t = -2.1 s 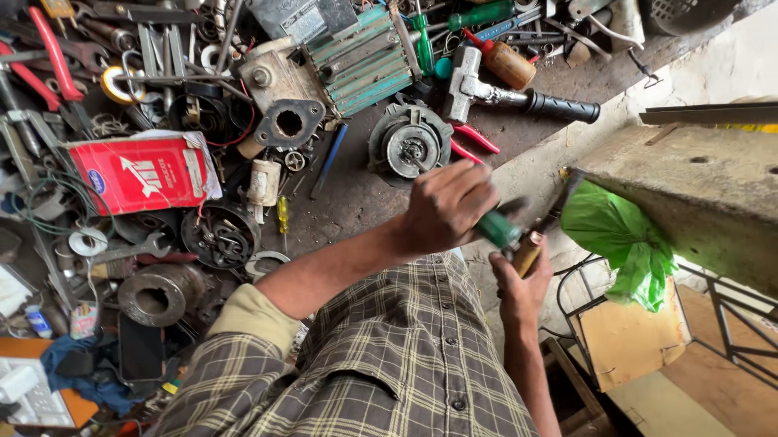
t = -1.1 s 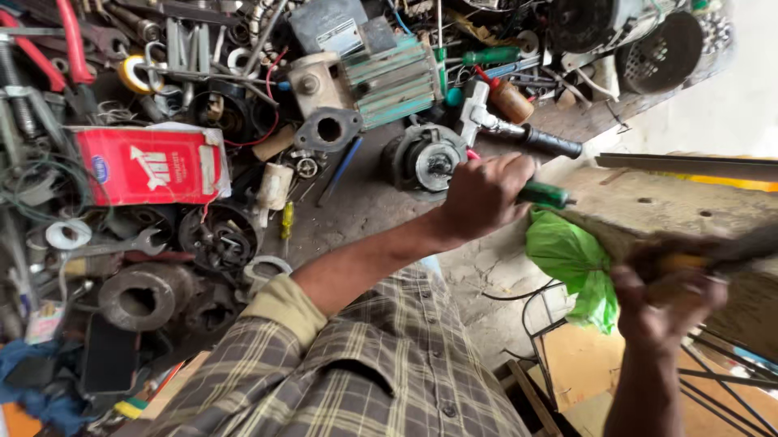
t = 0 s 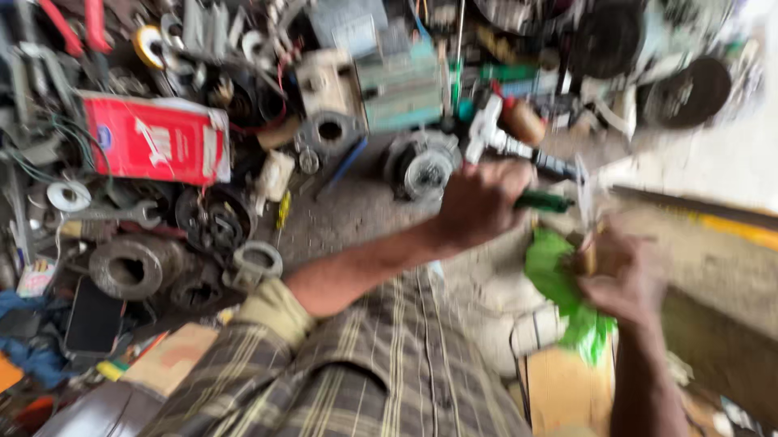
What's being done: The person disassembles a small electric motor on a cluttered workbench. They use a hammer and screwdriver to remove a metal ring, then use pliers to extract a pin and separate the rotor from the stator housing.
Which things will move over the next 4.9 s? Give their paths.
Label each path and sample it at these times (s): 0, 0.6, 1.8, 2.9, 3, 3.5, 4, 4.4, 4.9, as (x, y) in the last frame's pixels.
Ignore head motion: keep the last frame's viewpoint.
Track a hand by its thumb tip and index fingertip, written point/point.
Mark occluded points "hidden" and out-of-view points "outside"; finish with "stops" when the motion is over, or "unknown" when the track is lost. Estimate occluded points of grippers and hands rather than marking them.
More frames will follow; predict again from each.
dark green-handled screwdriver: (540, 202) (542, 201) (538, 182) (536, 177) (528, 189) (522, 182) (523, 188) (529, 233) (399, 226)
yellow-handled pliers: (590, 231) (597, 220) (755, 215) (742, 210) (577, 223) (636, 229) (710, 237) (624, 203) (541, 97)
left hand: (543, 190)/(516, 191) (543, 199)/(529, 187) (538, 204)/(523, 189) (526, 208)/(517, 197) (519, 205)/(510, 196) (514, 215)/(507, 199) (514, 216)/(505, 205) (549, 249)/(522, 238) (453, 233)/(423, 238)
right hand: (578, 261)/(602, 245) (603, 240)/(619, 219) (585, 248)/(601, 218) (645, 216)/(643, 205) (636, 218)/(635, 208) (614, 227)/(617, 218) (601, 238)/(612, 230) (576, 194)/(599, 180) (512, 131)/(551, 99)

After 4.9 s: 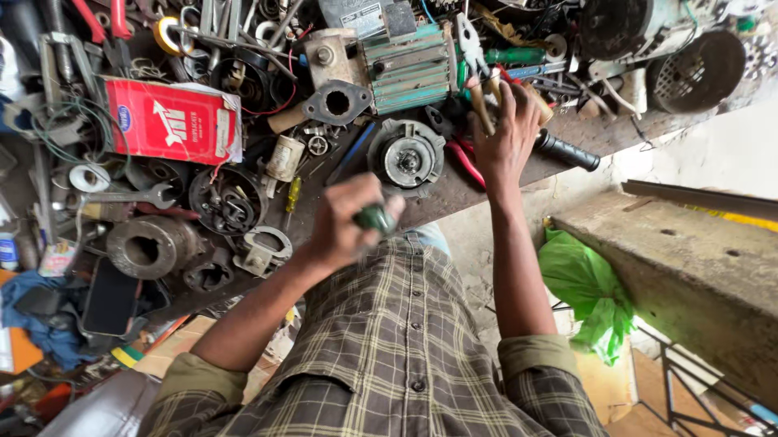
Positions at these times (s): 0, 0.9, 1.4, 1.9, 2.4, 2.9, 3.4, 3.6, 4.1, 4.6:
dark green-handled screwdriver: (373, 218) (344, 186) (337, 175) (330, 164) (323, 154) stops
yellow-handled pliers: (483, 79) (469, 60) stops
grey metal motor housing: (406, 157) (406, 157) (406, 157) (363, 158) (338, 224) (350, 203) (345, 199) (338, 201) (341, 207) (334, 210)
long bright green-handled screwdriver: (462, 67) (462, 67) (462, 67) (462, 67) (462, 67) (462, 67) (498, 200) (407, 237) (382, 227) (350, 208)
left hand: (395, 204)/(373, 214) (384, 166)/(360, 159) (408, 180)/(369, 126) (360, 189)/(344, 108) (349, 220)/(330, 193) (328, 223)/(312, 213) (351, 237)/(327, 226) (348, 229)/(328, 220) (347, 225)/(339, 228) (345, 229)/(336, 232)
right hand: (469, 119)/(499, 84) (443, 172)/(444, 143) (425, 196)/(434, 122) (446, 172)/(458, 127) (463, 85)/(462, 56) (451, 79)/(466, 41) (489, 197)/(489, 185) (424, 245)/(414, 227) (391, 235)/(382, 215) (364, 217)/(366, 206)

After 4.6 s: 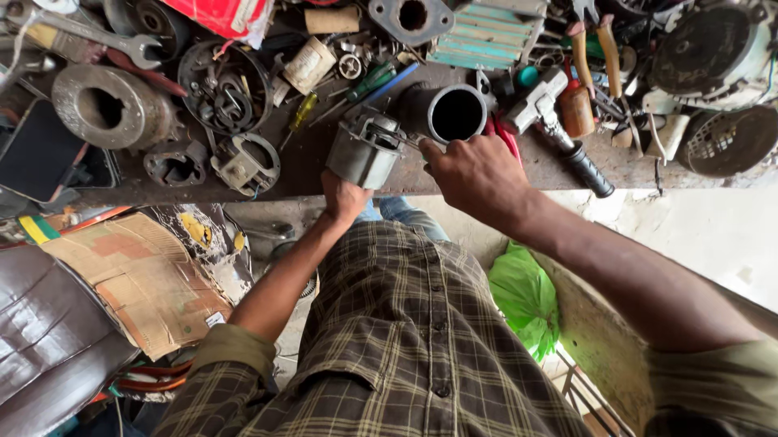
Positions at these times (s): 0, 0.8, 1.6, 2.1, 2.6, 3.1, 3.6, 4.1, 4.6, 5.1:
grey metal motor housing: (366, 148) (368, 150) (379, 161) (379, 159) (380, 163) (361, 170) (404, 280) (422, 344) (437, 363) (451, 332)
long bright green-handled screwdriver: (423, 149) (443, 170) (432, 172) (437, 185) (451, 184) (480, 203) (445, 170) stops
left hand: (376, 171)/(366, 171) (375, 177)/(367, 176) (380, 181)/(374, 182) (381, 183)/(375, 172) (380, 184)/(376, 178) (369, 196)/(355, 171) (387, 275)/(375, 234) (423, 309)/(422, 264) (438, 342)/(440, 296) (452, 349)/(445, 304)
right hand: (432, 166)/(436, 155) (444, 184)/(437, 157) (436, 194)/(436, 168) (438, 197)/(437, 170) (450, 202)/(443, 175) (474, 210)/(479, 189) (475, 361)/(426, 247) outside/(441, 364) outside/(449, 407) (497, 402)/(454, 307)

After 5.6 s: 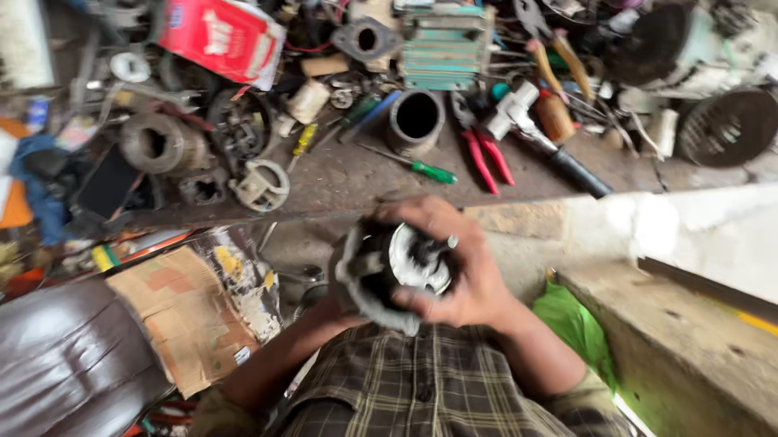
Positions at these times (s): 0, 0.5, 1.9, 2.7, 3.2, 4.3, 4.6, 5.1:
grey metal motor housing: (391, 268) (368, 251) (319, 139) (320, 140) (319, 142) (321, 165) (329, 129) (308, 175)
red-handled pliers: (478, 141) (474, 138) (407, 193) (397, 187) (394, 205) (401, 211) (397, 183) (392, 221)
left hand: (413, 300)/(409, 255) (396, 278)/(389, 233) (352, 163)/(333, 118) (351, 161)/(342, 119) (343, 170)/(340, 129) (324, 201)/(345, 167) (360, 160)/(365, 123) (318, 208)/(345, 180)
right hand: (394, 291)/(380, 208) (463, 182)/(476, 159) (389, 224)/(410, 209) (394, 205)/(420, 158) (397, 234)/(415, 171) (409, 223)/(417, 154) (391, 216)/(410, 162) (415, 231)/(412, 163)

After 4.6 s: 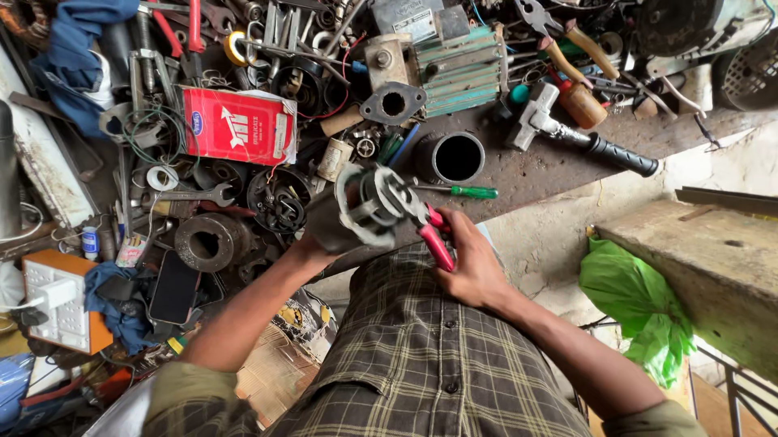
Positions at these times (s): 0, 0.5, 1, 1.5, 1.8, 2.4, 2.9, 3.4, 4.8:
grey metal motor housing: (356, 209) (352, 262) (347, 203) (345, 262) (344, 208) (353, 223) (356, 286) (328, 206) (331, 223)
red-handled pliers: (424, 221) (431, 262) (418, 217) (422, 261) (419, 225) (435, 229) (426, 283) (412, 216) (496, 182)
left hand: (394, 228)/(388, 193) (371, 290)/(387, 256) (387, 220)/(376, 181) (361, 303)/(384, 268) (383, 211)/(370, 172) (378, 249)/(378, 210) (359, 299)/(378, 265) (361, 226)/(356, 191) (358, 237)/(350, 216)
right hand: (436, 269)/(438, 211) (466, 280)/(445, 218) (429, 271)/(432, 208) (462, 292)/(442, 226) (427, 281)/(432, 217) (448, 276)/(446, 211) (464, 286)/(446, 235) (434, 264)/(431, 198) (497, 216)/(511, 211)

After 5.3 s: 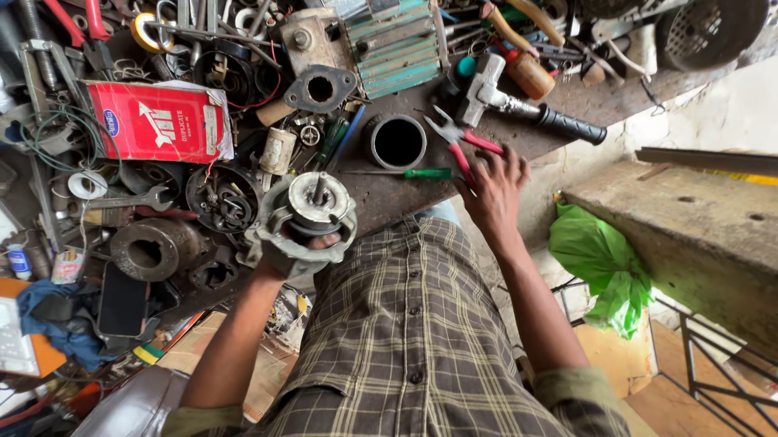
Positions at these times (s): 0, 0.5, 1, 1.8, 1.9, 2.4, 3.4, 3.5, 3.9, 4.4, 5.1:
grey metal motor housing: (308, 218) (368, 232) (526, 97) (478, 54) stops
motor rotor with shaft and fan disc: hidden hidden (329, 222) (373, 230) (380, 235) (382, 267) (395, 264) (399, 265) (401, 248) (375, 190) (326, 184)
left hand: (344, 229)/(334, 198) (380, 251)/(372, 212) (342, 252)/(346, 218) (384, 250)/(365, 220) (390, 244)/(364, 219) (383, 294)/(374, 261) (403, 290)/(401, 245) (404, 282)/(399, 242) (397, 285)/(399, 230) (354, 219)/(358, 152) (319, 162)/(317, 159)
right hand: (452, 181)/(469, 160) (387, 290)/(372, 174) (524, 109)/(575, 52) (443, 240)/(418, 155) (405, 271)/(377, 191) (428, 305)/(390, 240) (421, 300)/(422, 232) (422, 294)/(425, 228) (437, 290)/(440, 222) (401, 242)/(419, 198) (459, 144)/(474, 115)

